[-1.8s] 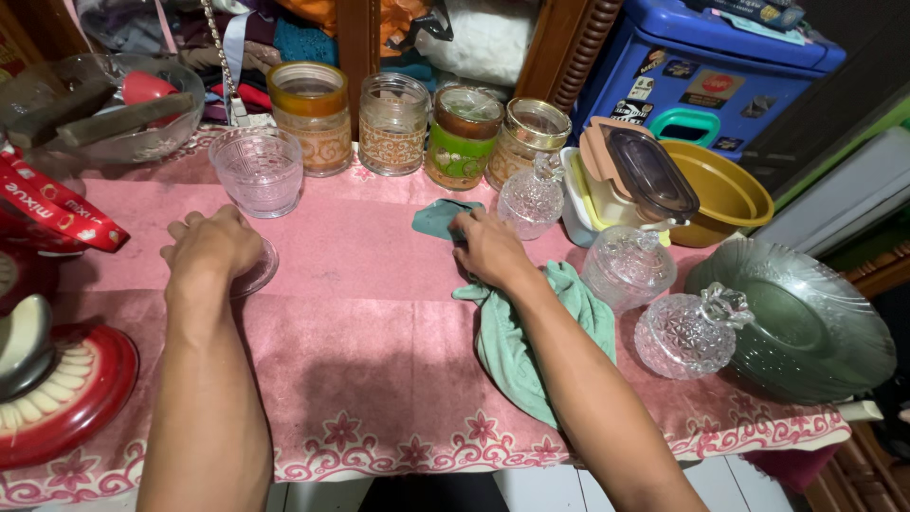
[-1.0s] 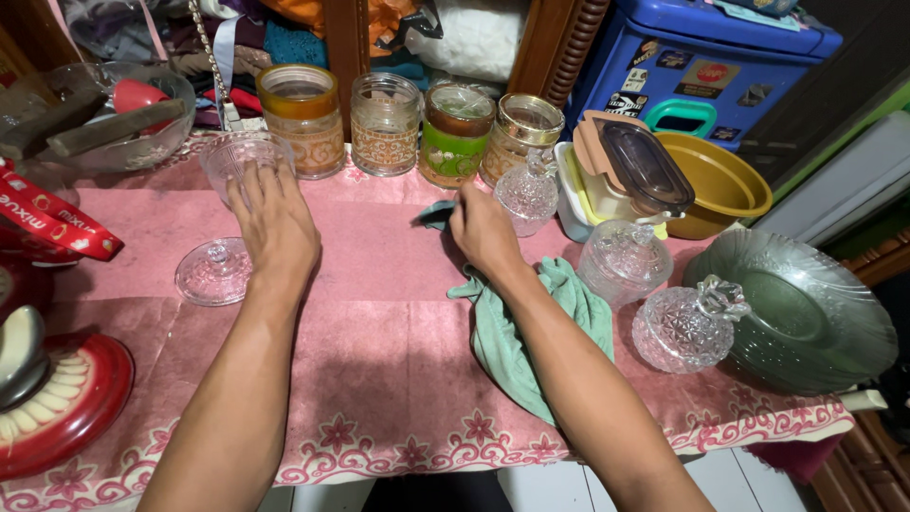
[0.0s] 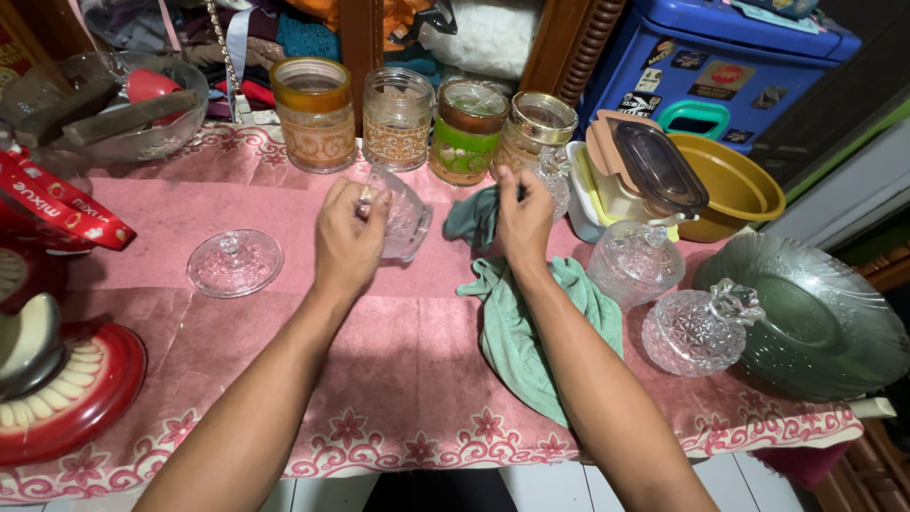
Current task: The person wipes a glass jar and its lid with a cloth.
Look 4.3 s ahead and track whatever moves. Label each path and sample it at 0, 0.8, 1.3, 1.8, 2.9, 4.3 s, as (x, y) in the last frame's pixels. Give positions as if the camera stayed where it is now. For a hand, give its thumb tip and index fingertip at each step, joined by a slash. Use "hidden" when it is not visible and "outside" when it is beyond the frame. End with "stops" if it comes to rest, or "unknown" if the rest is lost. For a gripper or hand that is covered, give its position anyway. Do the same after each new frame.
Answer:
clear patterned glass jar: (397, 216) (404, 250) (394, 236) (392, 236) (412, 252) (397, 255)
small dark teal cloth: (472, 218) (404, 225) (396, 218) (392, 217) (417, 219) (396, 224)
left hand: (387, 195)/(376, 213) (379, 200)/(407, 217) (372, 200)/(400, 206) (374, 204)/(401, 206) (393, 205)/(407, 226) (380, 197)/(399, 218)
right hand: (503, 166)/(511, 197) (411, 225)/(412, 193) (398, 243)/(395, 189) (404, 246)/(390, 196) (435, 209)/(427, 205) (408, 234)/(409, 189)

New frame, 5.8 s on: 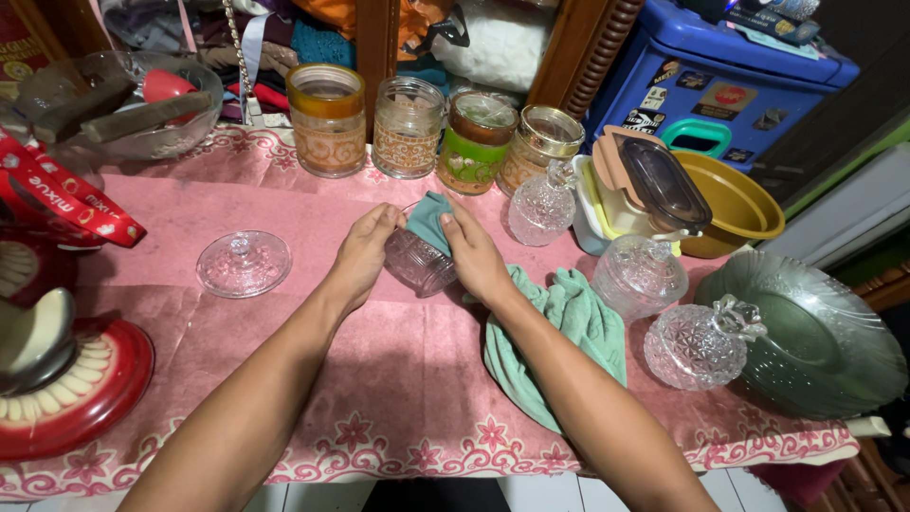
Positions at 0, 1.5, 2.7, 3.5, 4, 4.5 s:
clear patterned glass jar: (418, 255) (410, 239) (378, 199) (417, 259) (426, 222) (406, 218)
small dark teal cloth: (429, 222) (434, 211) (390, 204) (450, 223) (462, 215) (421, 235)
left hand: (394, 207)/(404, 228) (363, 193)/(387, 215) (323, 196)/(364, 179) (385, 205)/(410, 220) (356, 184)/(395, 199) (367, 190)/(379, 180)
right hand: (446, 218)/(444, 195) (459, 205)/(437, 190) (394, 236)/(406, 179) (454, 216)/(434, 230) (487, 192)/(467, 200) (428, 239)/(416, 246)

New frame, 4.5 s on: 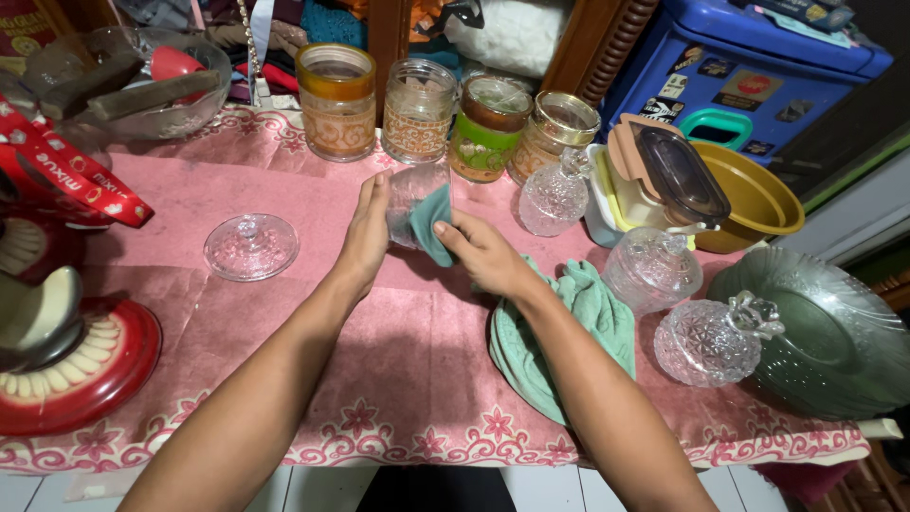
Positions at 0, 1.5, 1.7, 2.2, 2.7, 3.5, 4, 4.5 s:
clear patterned glass jar: (417, 205) (437, 198) (442, 200) (437, 205) (435, 206) (437, 195) (433, 193) (421, 179)
small dark teal cloth: (432, 223) (461, 208) (471, 205) (460, 212) (456, 208) (465, 204) (506, 188) (609, 132)
left hand: (378, 175)/(390, 166) (426, 207)/(404, 169) (437, 241)/(411, 165) (423, 209)/(408, 173) (404, 192)/(411, 202) (426, 205)/(410, 176) (429, 235)/(406, 171) (423, 212)/(387, 155)
right hand: (439, 228)/(426, 234) (477, 196)/(455, 215) (494, 190)/(469, 200) (477, 198)/(453, 214) (470, 203)/(449, 220) (483, 189)/(463, 208) (515, 173)/(509, 178) (580, 151)/(621, 126)

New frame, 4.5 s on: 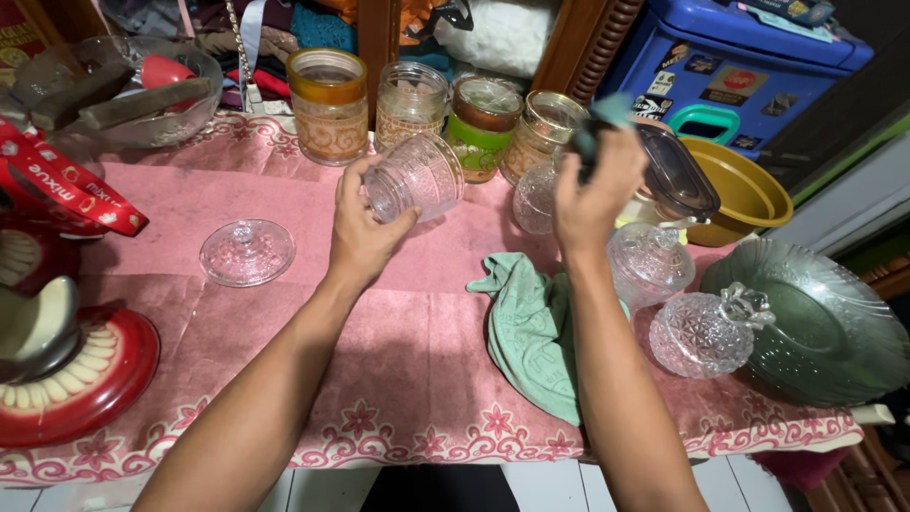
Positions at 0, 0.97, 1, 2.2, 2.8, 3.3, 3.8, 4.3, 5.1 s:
clear patterned glass jar: (414, 181) (381, 170) (380, 170) (404, 195) (403, 207) (403, 207) (409, 216) (402, 208) (430, 207)
small dark teal cloth: (597, 131) (553, 182) stops
large mint green towel: (537, 333) (530, 319) (530, 313) (511, 315) (503, 326) (504, 323) (498, 310) (507, 328) (518, 316)
left hand: (417, 214)/(380, 157) (360, 177)/(346, 168) (359, 177)/(346, 169) (363, 180)/(399, 194) (353, 187)/(405, 206) (350, 181)/(388, 206) (364, 190)/(370, 172) (348, 185)/(383, 198) (403, 201)/(392, 173)
right hand: (571, 150)/(610, 124) (491, 222)/(494, 227) (490, 211)/(492, 216) (490, 188)/(454, 185) (411, 271)/(412, 244) (406, 269)/(397, 243) (492, 200)/(420, 221) (415, 249)/(413, 251) (460, 201)/(440, 224)

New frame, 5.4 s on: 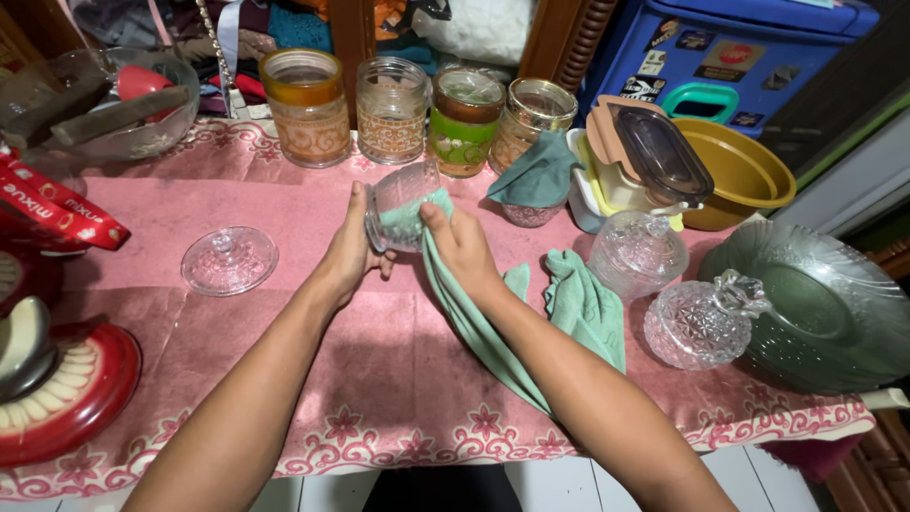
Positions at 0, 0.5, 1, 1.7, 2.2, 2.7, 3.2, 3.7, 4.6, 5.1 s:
clear patterned glass jar: (405, 208) (390, 211) (410, 207) (415, 209) (414, 221) (416, 209) (415, 226) (377, 213) (389, 218) (399, 219)
left hand: (355, 184)/(404, 222) (335, 190)/(379, 226) (354, 191)/(375, 205) (397, 205)/(370, 160) (416, 253)/(396, 184) (388, 208)/(394, 196) (405, 227)/(389, 184) (328, 182)/(358, 202) (336, 182)/(374, 213) (364, 197)/(362, 182)
right hand: (432, 208)/(416, 222) (400, 250)/(400, 242) (441, 199)/(415, 210) (455, 187)/(430, 210) (465, 186)/(436, 194) (442, 199)/(415, 210) (461, 192)/(435, 214) (379, 264)/(377, 241) (392, 273)/(383, 247) (428, 211)/(426, 253)

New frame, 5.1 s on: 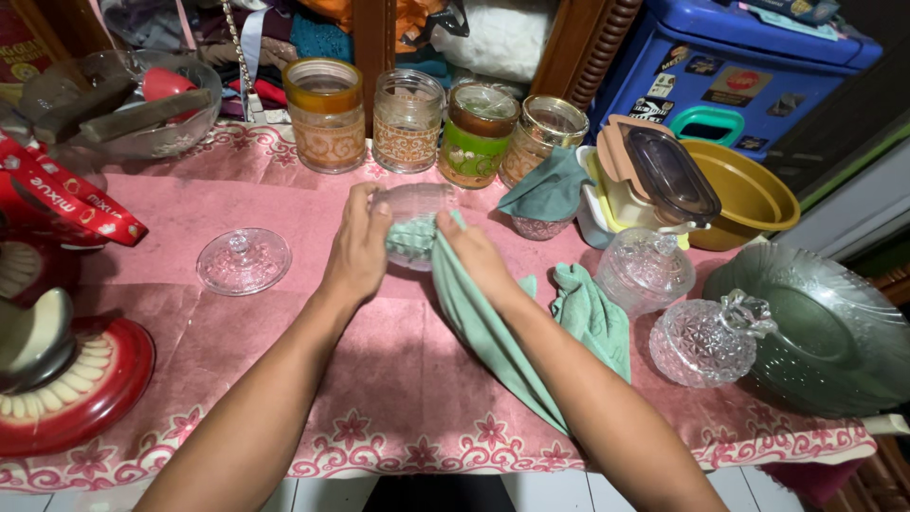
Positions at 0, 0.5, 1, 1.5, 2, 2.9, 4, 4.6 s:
clear patterned glass jar: (414, 225) (429, 207) (426, 224) (410, 227) (423, 216) (430, 212) stops
left hand: (381, 202)/(378, 187) (372, 190)/(387, 178) (408, 218)/(397, 177) (369, 200)/(386, 192) (370, 193)/(389, 192) (389, 197)/(411, 202) (425, 252)/(407, 176) (416, 246)/(407, 190)
right hand: (442, 218)/(437, 259) (449, 211)/(430, 221) (468, 199)/(438, 209) (418, 240)/(411, 258) (449, 214)/(422, 222) (455, 214)/(429, 226) (480, 194)/(452, 205) (475, 196)/(448, 217)

